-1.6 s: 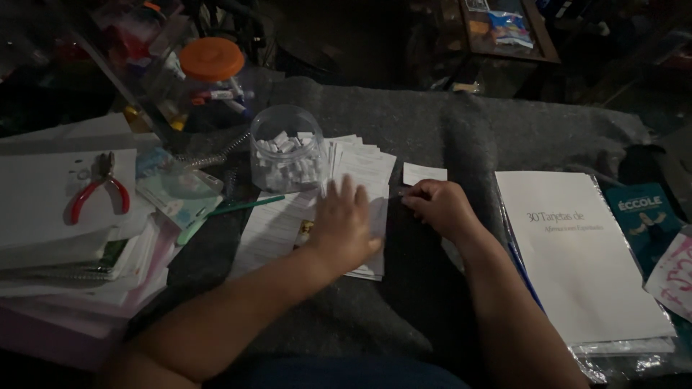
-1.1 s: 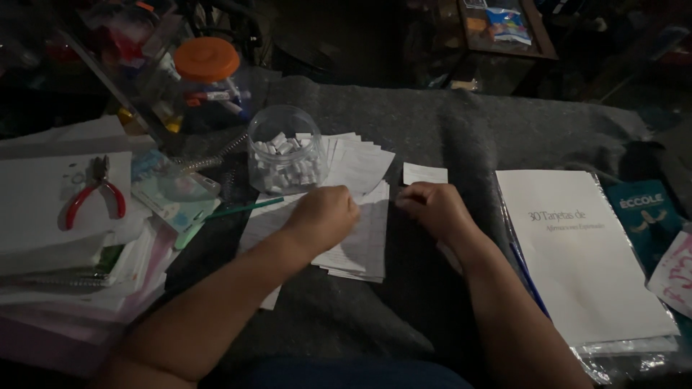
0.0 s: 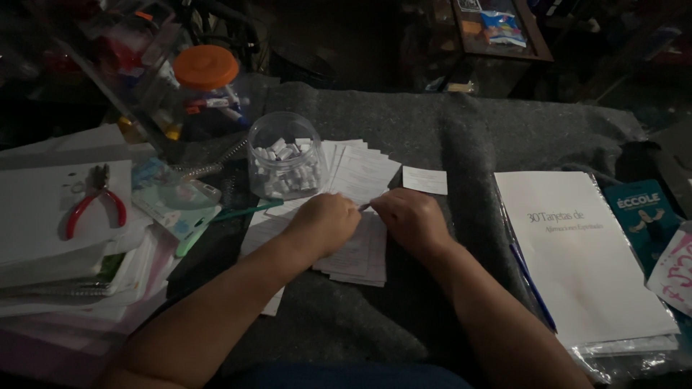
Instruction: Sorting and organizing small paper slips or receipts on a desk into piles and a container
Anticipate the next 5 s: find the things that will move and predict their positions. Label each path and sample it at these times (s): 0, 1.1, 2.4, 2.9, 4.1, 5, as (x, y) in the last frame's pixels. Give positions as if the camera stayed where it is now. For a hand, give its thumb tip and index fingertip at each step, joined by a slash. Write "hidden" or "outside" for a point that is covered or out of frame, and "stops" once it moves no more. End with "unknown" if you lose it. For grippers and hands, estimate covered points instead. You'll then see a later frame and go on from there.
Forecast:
stack of printed paper slips: (362, 176) (363, 182) (361, 184) (363, 183) (392, 182) (398, 193)
left hand: (352, 209)/(342, 218) (374, 244)/(361, 200) (347, 210)/(342, 212) (355, 209)/(347, 216) (373, 179)/(376, 161) (364, 206)/(362, 182)
right hand: (373, 203)/(372, 202) (382, 219)/(382, 207) (420, 195)/(410, 177) (398, 184)/(404, 161) (403, 190)/(403, 178) (432, 197)/(434, 171)

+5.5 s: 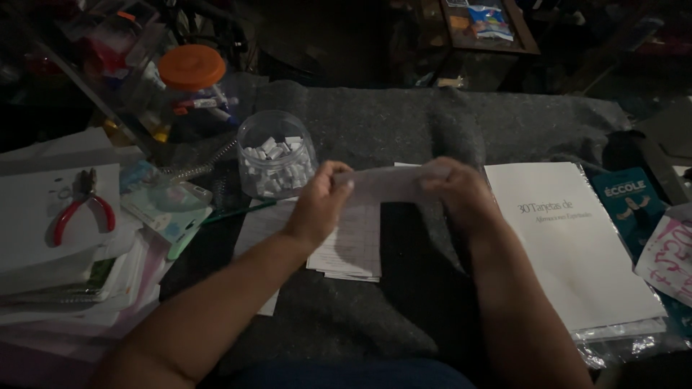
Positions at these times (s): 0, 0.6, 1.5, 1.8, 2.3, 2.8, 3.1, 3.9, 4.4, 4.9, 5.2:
stack of printed paper slips: (389, 184) (413, 179) (445, 142) (455, 129) (431, 196) (410, 236) (386, 241) stops
larger stack of printed paper slips: (349, 232) (349, 232) (349, 232) (349, 232) (365, 226) (358, 219) stops
narrow paper strip: hidden hidden hidden hidden (337, 192) (343, 198) (353, 186) (385, 152) (386, 189) (388, 194) (391, 194)
left hand: (351, 192)/(354, 177) (362, 185)/(367, 182) (324, 206)/(327, 210) (347, 229)/(330, 221) (356, 246)/(350, 232) (343, 190)/(338, 184) (352, 177)/(352, 172) (366, 168)/(371, 161) (377, 201)/(380, 203) (383, 206)/(384, 209) (384, 207)/(388, 210)
right hand: (419, 183)/(421, 173) (443, 167)/(439, 159) (468, 147)/(474, 144) (486, 140)/(498, 143) (456, 176)/(461, 168) (438, 197)/(435, 178) (409, 205)/(409, 181) (399, 199)/(405, 164) (408, 172)/(400, 163) (400, 179)/(394, 172) (401, 179)/(396, 165)

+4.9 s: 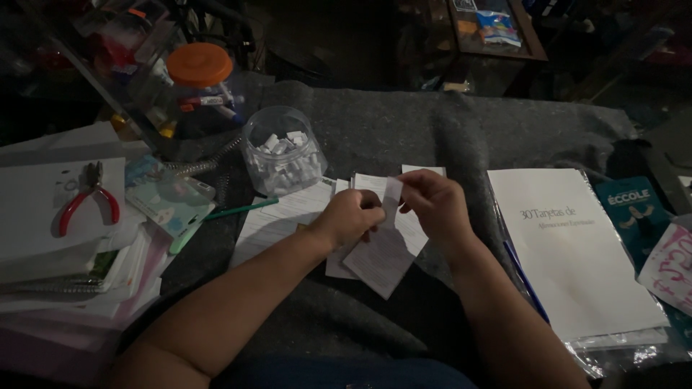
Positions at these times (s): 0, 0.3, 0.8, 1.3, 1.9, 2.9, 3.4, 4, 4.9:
left hand: (385, 214)/(386, 216) (386, 215)/(390, 217) (395, 205)/(398, 210) (385, 191)/(390, 199) (391, 197)/(394, 196) (383, 193)/(391, 190) (378, 200)/(389, 188) (386, 198)/(391, 192) (386, 195)/(389, 188)

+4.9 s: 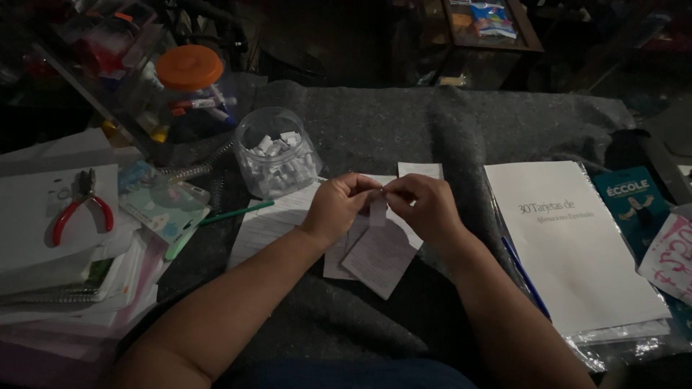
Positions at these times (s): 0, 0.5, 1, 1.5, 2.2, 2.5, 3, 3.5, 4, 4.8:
left hand: (380, 193)/(383, 186) (380, 193)/(382, 183) (382, 195)/(379, 186) (385, 195)/(381, 188) (382, 203)/(384, 194) (380, 202)/(385, 192) (375, 207)/(386, 195) (380, 202)/(383, 192) (379, 197)/(383, 190) (276, 137)/(271, 141)

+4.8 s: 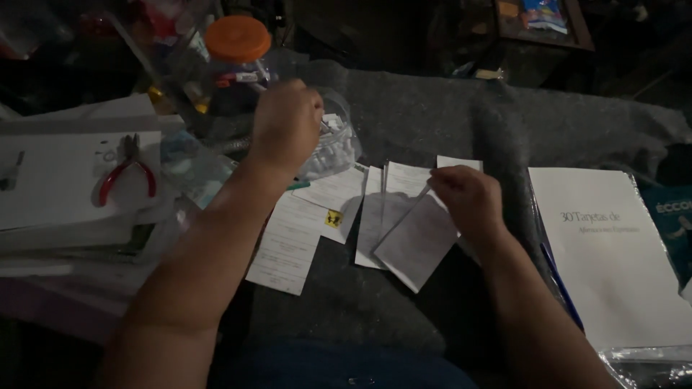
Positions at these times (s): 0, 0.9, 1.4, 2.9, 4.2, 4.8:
stack of printed paper slips: (419, 240) (418, 233) (441, 226) (445, 290) stops
larger stack of printed paper slips: (387, 211) (402, 201) (413, 209) (397, 181) (412, 181) (446, 218)
left hand: (320, 113)/(314, 117) (396, 212)/(388, 212) (413, 195)/(410, 204) (388, 165)/(383, 185) (401, 169)/(395, 154) (435, 217)/(427, 185)
right hand: (433, 177)/(435, 172) (409, 208)/(436, 183) (423, 197)/(446, 182) (461, 161)/(465, 167) (607, 155)/(597, 151) (661, 63)/(643, 66)

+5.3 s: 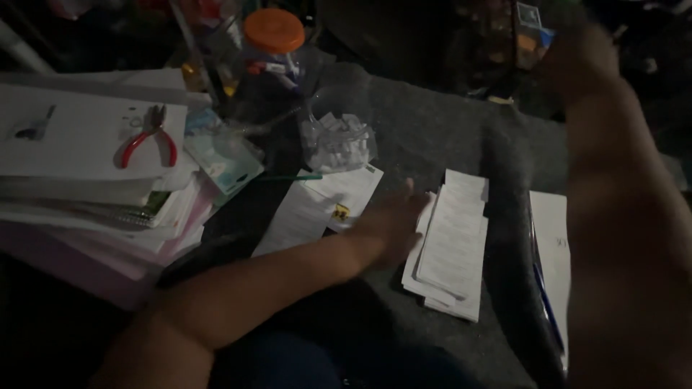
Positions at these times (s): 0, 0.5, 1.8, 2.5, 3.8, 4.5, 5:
clear plastic jar of folded papers: (338, 130) (337, 121) (339, 108) stops
long printed paper slip: (295, 220) (295, 220) (295, 220) (307, 194) (426, 219) stops
short printed paper slip: (348, 184) (348, 178) (409, 178) stops
green pencil: (290, 177) (290, 177) (290, 177) (290, 177) (290, 177) (310, 168) (291, 174)
left hand: (416, 233)/(422, 198) (328, 143)/(324, 116) (333, 133)/(328, 107) (307, 233)/(297, 236) (385, 186)/(383, 185) (306, 188)/(314, 185) (181, 354)/(202, 347)
right hand: (539, 57)/(565, 19) (379, 183)/(383, 160) (419, 176)/(438, 158) (410, 188)/(416, 180) (470, 197)/(469, 199) (445, 202)/(445, 202) (413, 211)/(416, 209)

